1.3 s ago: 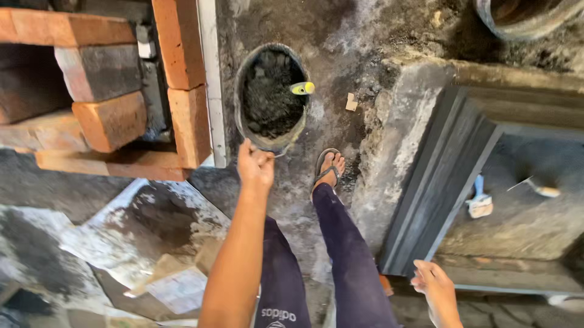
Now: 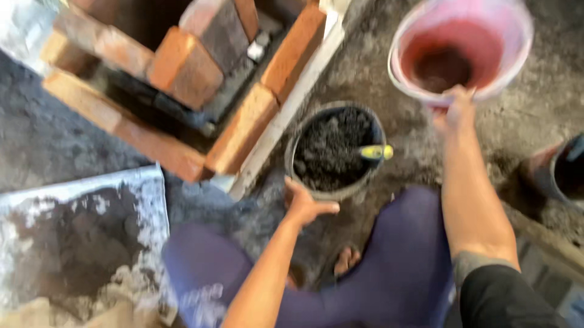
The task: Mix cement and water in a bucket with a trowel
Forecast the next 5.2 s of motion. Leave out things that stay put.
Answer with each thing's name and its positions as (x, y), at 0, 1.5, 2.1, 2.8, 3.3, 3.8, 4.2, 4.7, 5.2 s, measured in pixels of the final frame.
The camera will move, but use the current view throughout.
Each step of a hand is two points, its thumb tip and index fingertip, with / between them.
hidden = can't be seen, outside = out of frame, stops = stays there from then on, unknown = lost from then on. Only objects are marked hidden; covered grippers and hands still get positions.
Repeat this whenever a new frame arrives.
dark mortar bucket: (335, 150) (331, 153) (331, 147) (303, 132) (337, 146) (337, 145) (331, 147) (339, 148) (341, 149)
yellow-handled trowel: (369, 152) (369, 152) (369, 152) (369, 152) (369, 152) (352, 142) (349, 132) (383, 107) (374, 145)
red plastic bucket: (459, 50) (368, 89) (441, 90) (428, 108) (450, 89) stops
left hand: (343, 209)/(285, 180) (334, 198)/(285, 176) (330, 202)/(280, 179) (270, 187)/(279, 187) (338, 203)/(289, 179) (345, 201)/(294, 178) (338, 199)/(292, 179) (345, 203)/(298, 188) (353, 202)/(301, 189)
right hand: (444, 92)/(446, 88) (405, 138)/(435, 98) (468, 101)/(471, 103) (448, 129)/(442, 131) (375, 154)/(392, 145) (354, 142)/(364, 136) (342, 101)/(342, 110) (372, 86)/(380, 100) (381, 131)/(383, 141)

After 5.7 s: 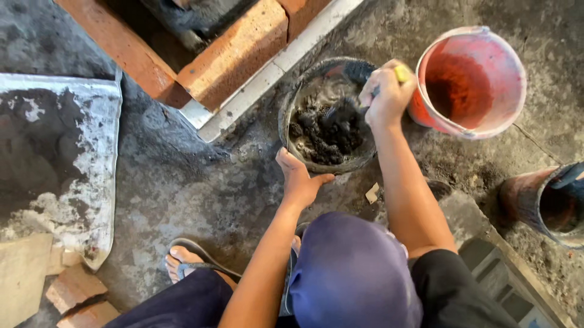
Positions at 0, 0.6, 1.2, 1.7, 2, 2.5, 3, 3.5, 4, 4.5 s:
dark mortar bucket: (332, 115) (338, 115) (341, 114) (336, 108) (341, 109) (342, 120) (344, 116) (345, 111) stops
yellow-handled trowel: (365, 98) (350, 98) (395, 122) (374, 78) (362, 77) (360, 108) (373, 117) (365, 89) (375, 114) (383, 97)
left hand: (333, 173)/(283, 146) (335, 174)/(282, 146) (335, 172)/(285, 146) (342, 171)/(293, 149) (345, 167)/(292, 148) (341, 177)/(291, 147) (343, 173)/(292, 144) (347, 172)/(295, 146) (349, 173)/(295, 143) (350, 173)/(298, 148)
right hand: (379, 71)/(381, 81) (339, 93)/(344, 103) (430, 111)/(437, 117) (378, 61)/(387, 72) (356, 64)/(357, 72) (364, 76)/(369, 89) (395, 84)/(398, 96) (374, 67)/(371, 80) (386, 78)/(391, 94) (398, 74)/(401, 82)

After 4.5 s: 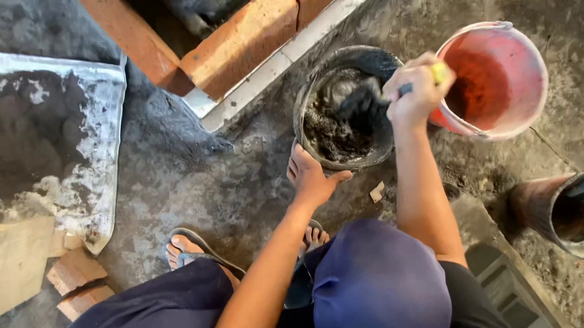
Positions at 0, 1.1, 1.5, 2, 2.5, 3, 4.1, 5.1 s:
yellow-handled trowel: (388, 94) (431, 121) (393, 88) (334, 118) (397, 95) (381, 111) (381, 101) (381, 101)
red plastic bucket: (490, 81) (490, 81) (490, 81) (490, 81) (490, 81) (490, 81) (488, 78) (488, 69)
right hand: (405, 70)/(408, 79) (479, 90)/(474, 94) (431, 60)/(423, 75) (319, 134)/(330, 132) (433, 71)/(434, 78) (397, 89)/(409, 84) (472, 116)/(470, 120) (480, 139)/(516, 132)

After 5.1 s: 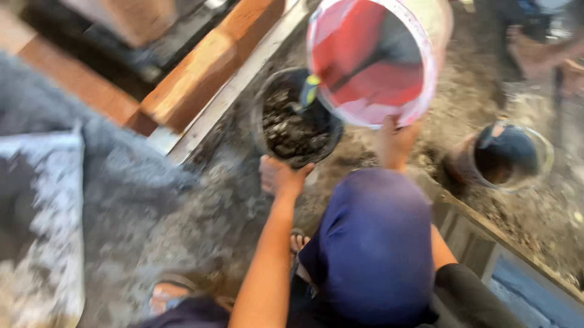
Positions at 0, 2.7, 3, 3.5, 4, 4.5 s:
dark mortar bucket: (297, 118) (287, 124) stops
red plastic bucket: (376, 59) outside hidden hidden outside outside
right hand: (391, 111)/(412, 98) outside outside outside outside outside

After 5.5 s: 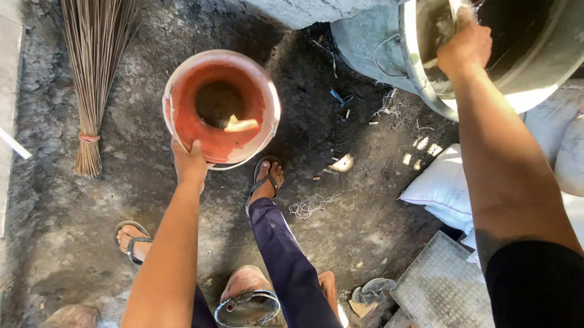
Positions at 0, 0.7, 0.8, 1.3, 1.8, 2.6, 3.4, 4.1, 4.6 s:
red plastic bucket: (222, 109) (213, 121) (212, 120) (236, 142) (189, 164) (177, 174) (219, 129) (213, 147) (216, 138)
square whitish plastic scoop: (454, 16) (475, 66) (473, 80) (351, 193) (272, 192) hidden (502, 14) hidden hidden
left hand: (198, 143)/(184, 134) (204, 161)/(194, 142) (202, 169)/(191, 147) (212, 202)/(184, 173) (176, 230)/(158, 195) (167, 237)/(144, 208) (217, 186)/(199, 161) (219, 173)/(220, 174) (248, 176)/(236, 179)
right hand: (464, 50)/(465, 12) (508, 83)/(514, 69) (522, 98)/(521, 89) (397, 187)/(403, 156) (342, 170)/(321, 135) unknown

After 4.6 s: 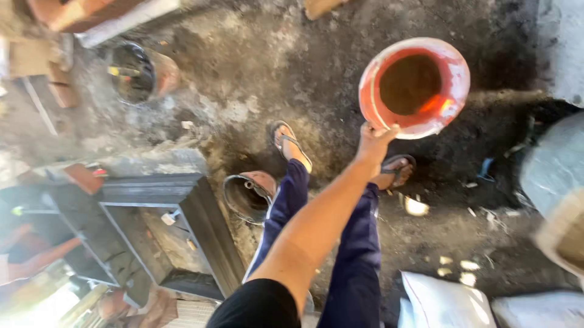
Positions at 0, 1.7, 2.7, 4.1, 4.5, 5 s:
dark mortar bucket: (141, 73) (141, 73) (141, 73) (141, 73) (141, 73) (124, 79)
red plastic bucket: (413, 88) (344, 105) (118, 112) (160, 66) (198, 53) (203, 63)
left hand: (393, 132)/(379, 124) (353, 127)/(353, 124) (88, 125)/(99, 127) (39, 107)/(65, 94) (104, 104)/(114, 111) (82, 87)/(85, 95)

